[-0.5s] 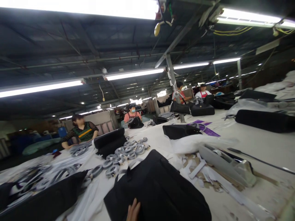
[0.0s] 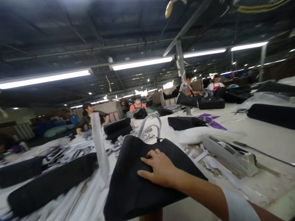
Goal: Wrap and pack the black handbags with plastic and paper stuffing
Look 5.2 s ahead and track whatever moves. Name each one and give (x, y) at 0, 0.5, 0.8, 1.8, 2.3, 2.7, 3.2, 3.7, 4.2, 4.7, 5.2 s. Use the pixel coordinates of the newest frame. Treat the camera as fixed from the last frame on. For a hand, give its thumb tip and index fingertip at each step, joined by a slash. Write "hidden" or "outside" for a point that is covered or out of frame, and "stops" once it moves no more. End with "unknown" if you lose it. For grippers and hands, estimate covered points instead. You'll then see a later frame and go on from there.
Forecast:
black handbag with gold clasp: (150, 178) (157, 197) (159, 201) stops
long translucent plastic strip: (101, 150) (94, 204) outside outside outside outside outside outside (143, 201) (147, 204) (148, 206)
left hand: (162, 177)/(159, 169) (149, 212)/(156, 206) outside outside outside outside outside outside (150, 212)/(150, 195) (162, 213)/(159, 192) (158, 214)/(158, 194)
right hand: (138, 173)/(141, 159) (143, 204)/(142, 189) (146, 214)/(143, 193) (148, 209)/(141, 193) (148, 209)/(142, 195) (155, 202)/(145, 207) (154, 202)/(145, 206) (147, 207)/(141, 193) (154, 190)/(146, 187) (186, 182)/(181, 179) (197, 190)/(195, 178)

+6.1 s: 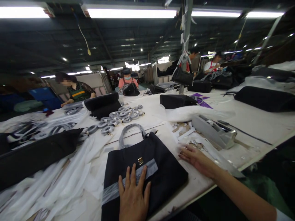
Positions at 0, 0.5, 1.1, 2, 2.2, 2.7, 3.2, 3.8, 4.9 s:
long translucent plastic strip: (134, 179) (135, 177) (136, 178) (144, 172) (142, 170) (144, 169) (146, 169) (147, 169) (119, 179)
left hand: (143, 182)/(145, 166) (144, 182)/(145, 166) (147, 181)/(146, 166) (147, 184)/(145, 169) (147, 187)/(144, 172) (114, 176)/(106, 168) (100, 196)/(99, 200) (92, 206)/(92, 188) unknown
right hand: (183, 147)/(181, 146) (179, 146)/(179, 146) (183, 136)/(181, 138) (145, 172)/(139, 160) (142, 174)/(139, 158) (137, 182)/(135, 163) (137, 183)/(135, 163) (136, 184)/(134, 166) unknown

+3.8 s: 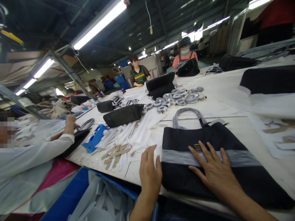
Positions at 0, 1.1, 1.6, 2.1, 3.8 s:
long translucent plastic strip: (203, 158) (170, 151) (183, 152) (199, 153) (201, 167)

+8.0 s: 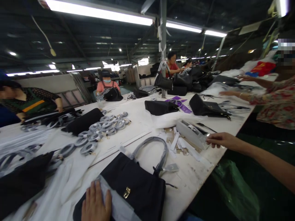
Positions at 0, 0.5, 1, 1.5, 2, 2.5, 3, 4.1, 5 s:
black handbag with gold clasp: (127, 193) (124, 207) (108, 203) (101, 204) (101, 204) (106, 198) (103, 202) (103, 201) (107, 195)
long translucent plastic strip: (118, 206) (125, 218) (116, 211) (113, 209) (111, 206) (110, 202) (110, 203) (111, 200) (113, 197)
small piece of clear tape: (207, 139) (111, 179) (90, 190) (88, 190) (88, 186) (90, 185) (90, 191) (88, 186) hidden
left hand: (104, 201)/(101, 185) (105, 197)/(94, 187) (107, 192)/(93, 185) (106, 192)/(88, 187) (105, 192)/(90, 186) (114, 196)/(108, 185) (115, 198)/(108, 186) stops
right hand: (206, 140)/(206, 143) (113, 178)/(116, 179) (92, 187)/(93, 188) (89, 186)/(90, 186) (86, 188)/(92, 183) (86, 186)/(92, 182) (94, 191)/(95, 191) (88, 185)/(87, 184) (92, 180)/(90, 186)

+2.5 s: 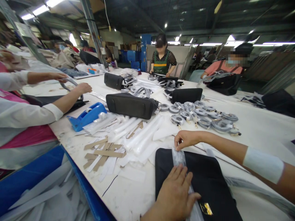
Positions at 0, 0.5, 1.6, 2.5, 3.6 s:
black handbag with gold clasp: (196, 190) (197, 194) (196, 191) (196, 187) (195, 183)
long translucent plastic strip: (188, 190) (190, 193) (191, 192) (189, 187) (188, 184)
left hand: (195, 193)/(192, 175) (198, 199)/(193, 176) (197, 198)/(193, 176) stops
right hand: (177, 151)/(177, 150) (181, 162)/(180, 162) (177, 150)/(176, 148) (177, 148)/(172, 149) (174, 153)/(172, 152)

